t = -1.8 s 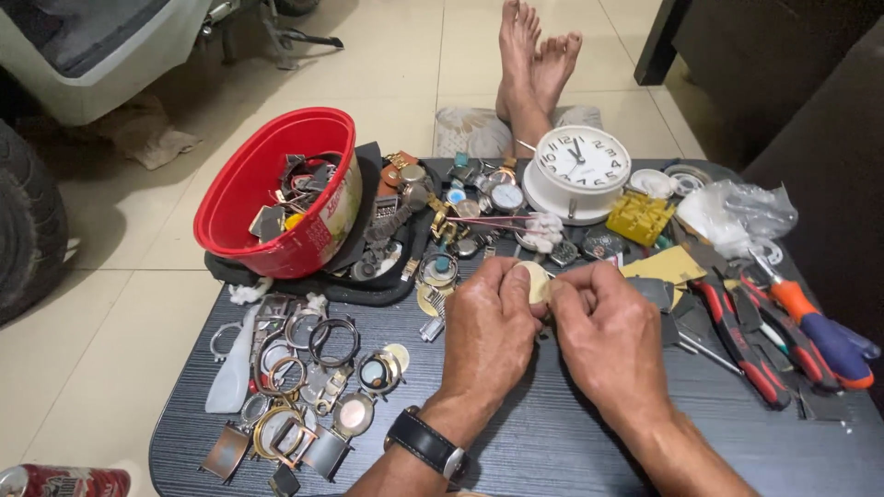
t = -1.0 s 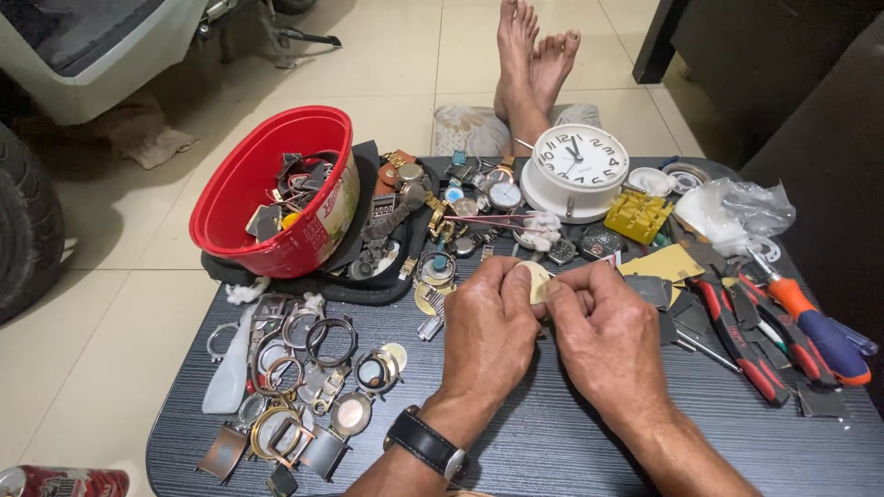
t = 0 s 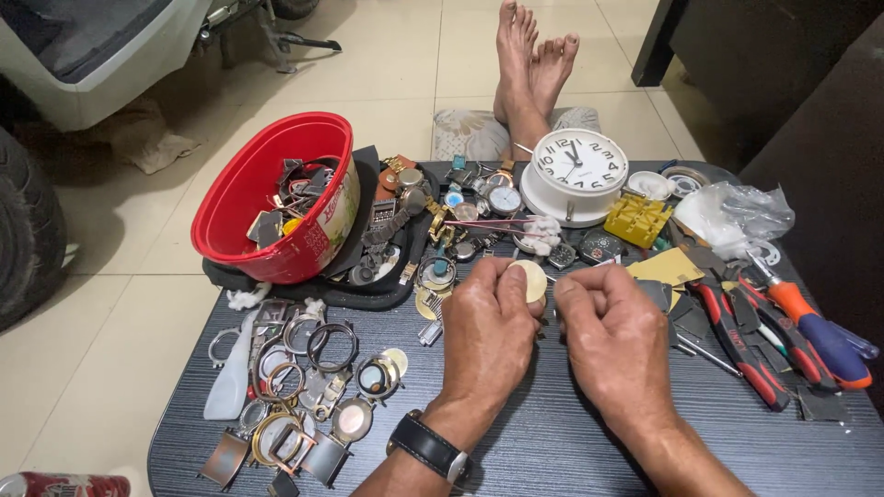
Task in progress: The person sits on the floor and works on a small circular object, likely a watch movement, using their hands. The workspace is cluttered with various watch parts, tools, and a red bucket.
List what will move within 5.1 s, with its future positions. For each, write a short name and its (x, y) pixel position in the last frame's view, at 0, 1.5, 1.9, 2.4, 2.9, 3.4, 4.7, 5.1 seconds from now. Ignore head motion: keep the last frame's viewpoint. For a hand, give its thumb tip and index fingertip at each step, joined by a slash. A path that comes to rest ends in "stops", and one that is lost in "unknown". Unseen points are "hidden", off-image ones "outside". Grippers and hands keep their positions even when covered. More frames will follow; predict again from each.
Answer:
right hand: (564, 290)/(560, 295) (549, 302)/(547, 308) (551, 298)/(552, 303) (552, 297)/(553, 304) (553, 300)/(557, 307) (551, 296)/(552, 304) (555, 290)/(556, 300) (564, 287)/(562, 290)

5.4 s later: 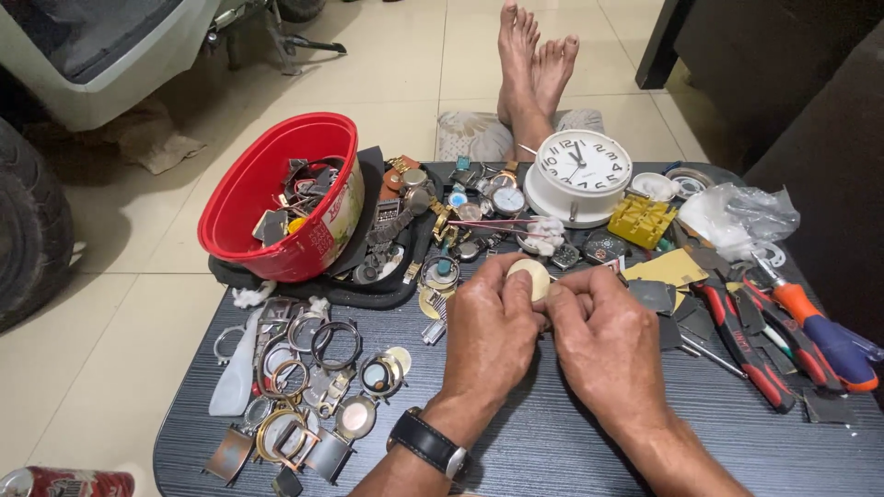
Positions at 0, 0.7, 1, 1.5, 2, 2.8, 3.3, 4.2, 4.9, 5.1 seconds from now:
left hand: (525, 281)/(533, 265) (525, 281)/(526, 270) (526, 283)/(533, 278) (530, 283)/(533, 282) (527, 284)/(528, 279) (523, 283)/(532, 281) (529, 283)/(536, 283) (520, 275)/(528, 269) (522, 278)/(527, 276) (524, 276)/(525, 276)

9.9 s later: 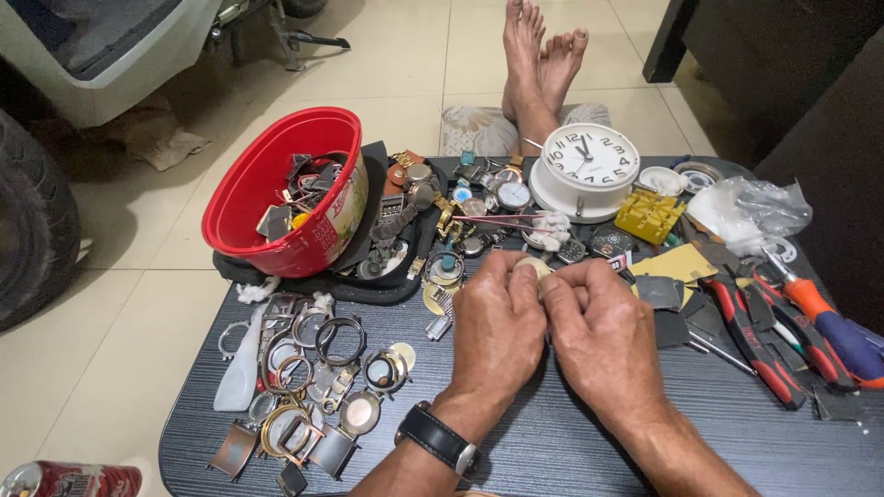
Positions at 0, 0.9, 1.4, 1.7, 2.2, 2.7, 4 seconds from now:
right hand: (552, 289)/(555, 295) (555, 282)/(558, 288) (549, 288)/(554, 294) (549, 281)/(555, 289) (547, 282)/(547, 284) (553, 278)/(547, 278) (546, 285)/(552, 293)

